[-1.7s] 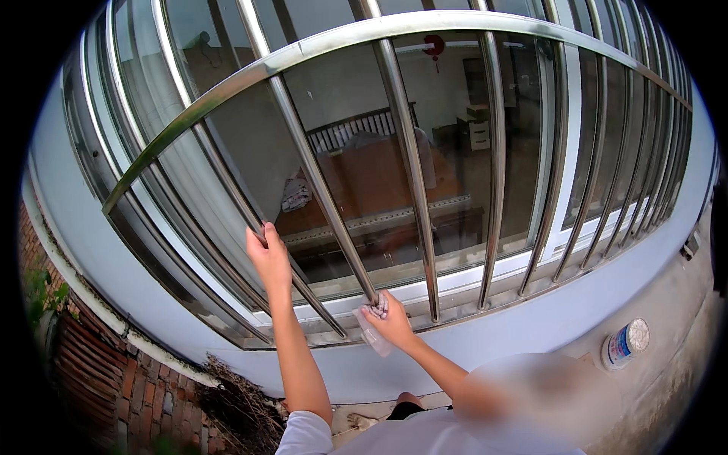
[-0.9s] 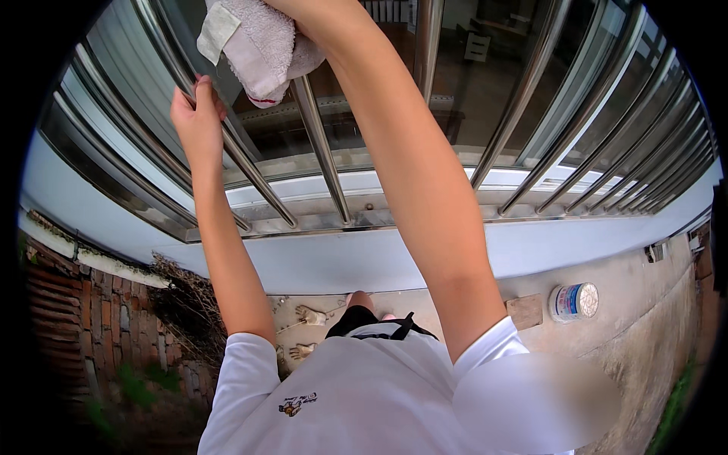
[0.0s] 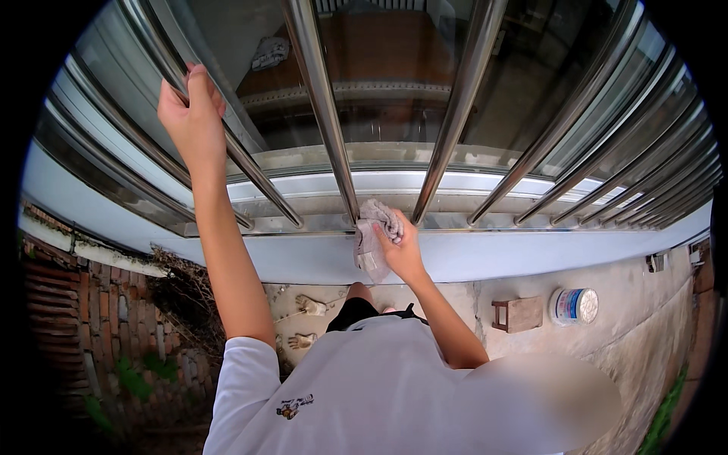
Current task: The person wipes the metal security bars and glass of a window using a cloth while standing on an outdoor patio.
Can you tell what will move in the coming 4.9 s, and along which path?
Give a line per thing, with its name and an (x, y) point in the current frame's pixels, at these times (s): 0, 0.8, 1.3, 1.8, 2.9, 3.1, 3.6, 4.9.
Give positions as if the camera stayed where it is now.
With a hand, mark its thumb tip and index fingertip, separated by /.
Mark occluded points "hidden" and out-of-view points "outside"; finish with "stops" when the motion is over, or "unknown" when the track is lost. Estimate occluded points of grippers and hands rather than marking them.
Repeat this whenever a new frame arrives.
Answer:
pale pink cloth with red stripes: (374, 237) (308, 229) (253, 230) (250, 259) (186, 252) (162, 252) (164, 269) (140, 269)
left hand: (200, 64)/(203, 70) (292, 215)/(279, 194) (193, 179)/(202, 178) (208, 248)/(216, 240) (213, 277)/(169, 245) (186, 269)/(159, 245) (139, 277)/(149, 255) (101, 251)/(115, 240)
right hand: (373, 226)/(377, 211) (327, 214)/(296, 145) (353, 199)/(290, 194) (263, 244)/(272, 243) (171, 234)/(179, 224) (147, 249)/(146, 234) (146, 242)/(158, 226) (175, 250)/(165, 250)

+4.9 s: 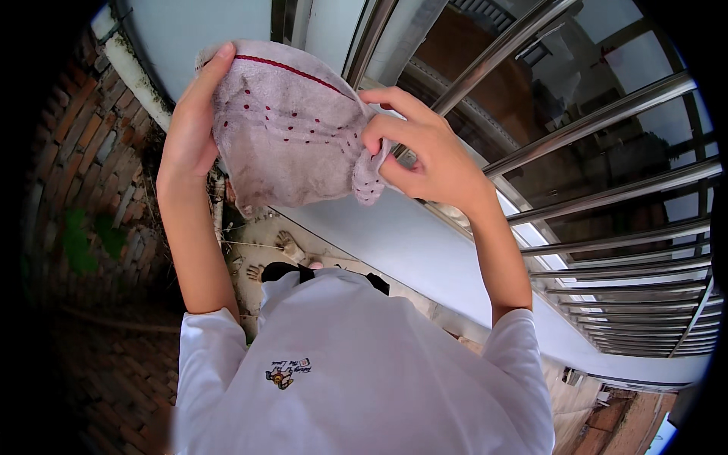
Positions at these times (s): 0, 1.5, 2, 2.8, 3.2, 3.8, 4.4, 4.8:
pale pink cloth with red stripes: (290, 127) (279, 132) (316, 115) (292, 138) (322, 117) (328, 50) (297, 63) (333, 79)
left hand: (225, 46)/(255, 54) (253, 90)/(266, 83) (253, 76)/(268, 76) outside/(335, 23) (243, 15)/(309, 16) (280, 160)/(281, 160) (274, 190)/(269, 159) (267, 212)/(271, 172)
right hand: (386, 154)/(382, 146) (338, 110)/(339, 99) (364, 61)/(349, 57) (315, 29)/outside (345, 38)/(339, 3) unknown

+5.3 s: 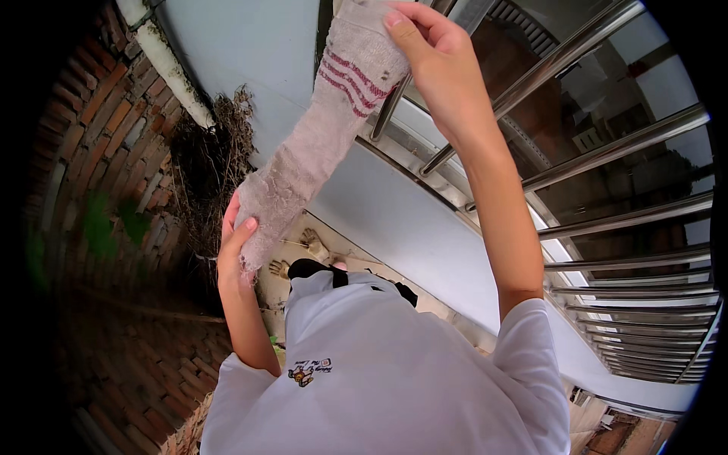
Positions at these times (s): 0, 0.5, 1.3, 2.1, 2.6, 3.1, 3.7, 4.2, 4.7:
pale pink cloth with red stripes: (316, 136) (310, 177) (329, 173) (374, 171) (527, 201) hidden hidden hidden (710, 209)
left hand: (254, 216)/(255, 181) (246, 190)/(292, 164) (294, 174)/(322, 157) (346, 179)/(334, 140) (528, 199)/(517, 155) (571, 3)/outside (573, 3)/(569, 19) (567, 4)/(559, 24) (569, 7)/(557, 26)
right hand: (382, 22)/(369, 18) (303, 179)/(312, 149) (339, 156)/(348, 140) (375, 190)/(383, 155) (538, 222)/(532, 174) unknown

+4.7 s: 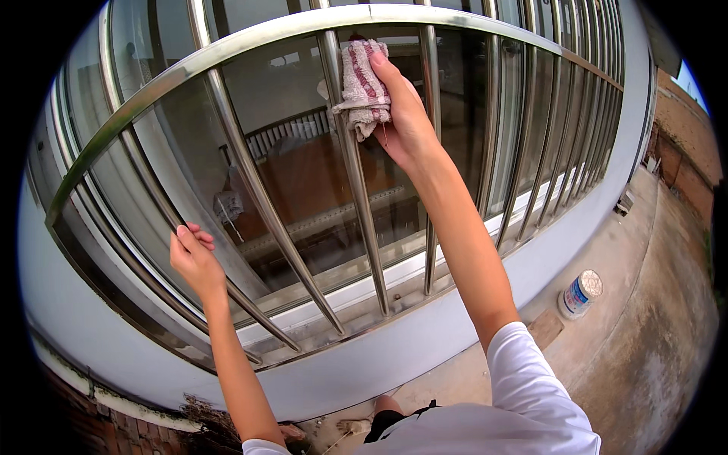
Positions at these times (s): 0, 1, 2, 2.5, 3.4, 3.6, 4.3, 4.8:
pale pink cloth with red stripes: (362, 88) (347, 149) (342, 74) (369, 190) (399, 318) (405, 317) (386, 336) (395, 339)
left hand: (178, 225)/(197, 230) (175, 215)/(195, 218) (175, 225)/(194, 233) (165, 213)/(186, 226) (170, 227)/(182, 233) (248, 294)/(228, 279) (389, 337)/(370, 329) (446, 350)/(449, 333)
right hand: (382, 55)/(343, 62) (338, 102)/(330, 110) (314, 99)/(370, 63) unknown

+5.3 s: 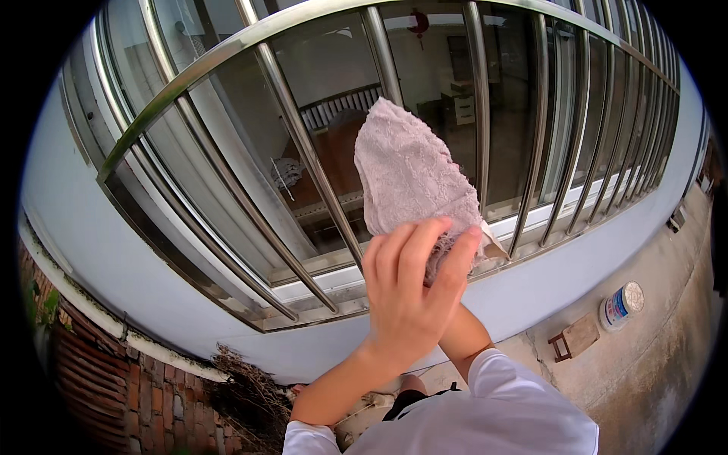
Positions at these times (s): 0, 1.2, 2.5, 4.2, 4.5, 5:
pale pink cloth with red stripes: (415, 182) (276, 77) (369, 292) (372, 288) (373, 287) (368, 291)
left hand: (453, 264)/(462, 233) (298, 69)/(272, 64) (354, 307)/(339, 293) unknown
right hand: (457, 164)/(442, 137) (249, 65)/(250, 69) (358, 283)/(364, 275) (364, 292)/(373, 273) stops

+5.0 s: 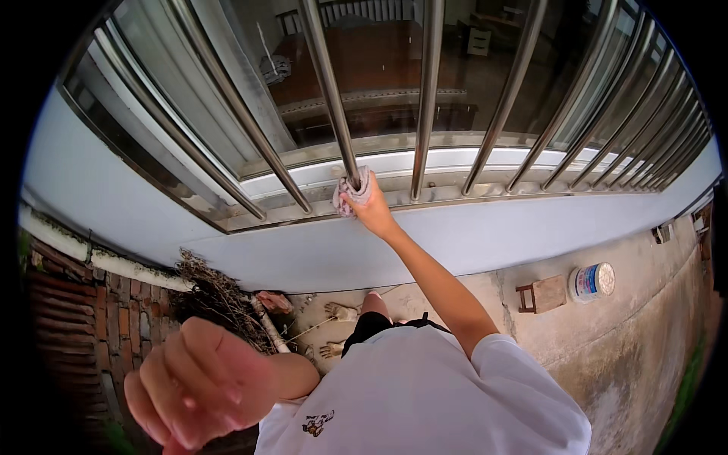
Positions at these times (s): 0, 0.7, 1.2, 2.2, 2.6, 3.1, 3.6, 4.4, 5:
pale pink cloth with red stripes: (350, 192) (359, 192) (380, 174) (345, 198) (337, 210) (336, 205) (343, 204) (347, 210) (360, 202)
left hand: (170, 434)/(169, 403) (222, 255)/(239, 236) (272, 219)/(278, 220) (354, 385)/(358, 387) (335, 425)/(337, 426) (289, 448)/(289, 448) (291, 442)/(289, 442) (409, 380)/(408, 379) (338, 267)/(335, 260)
right hand: (344, 194)/(358, 175) (351, 191)/(362, 175) (360, 191)/(368, 171) (344, 193)/(351, 196) (335, 206)/(332, 192) (338, 210)/(331, 190) (345, 199)/(343, 182) (362, 212)/(349, 182) (370, 201)/(364, 174)

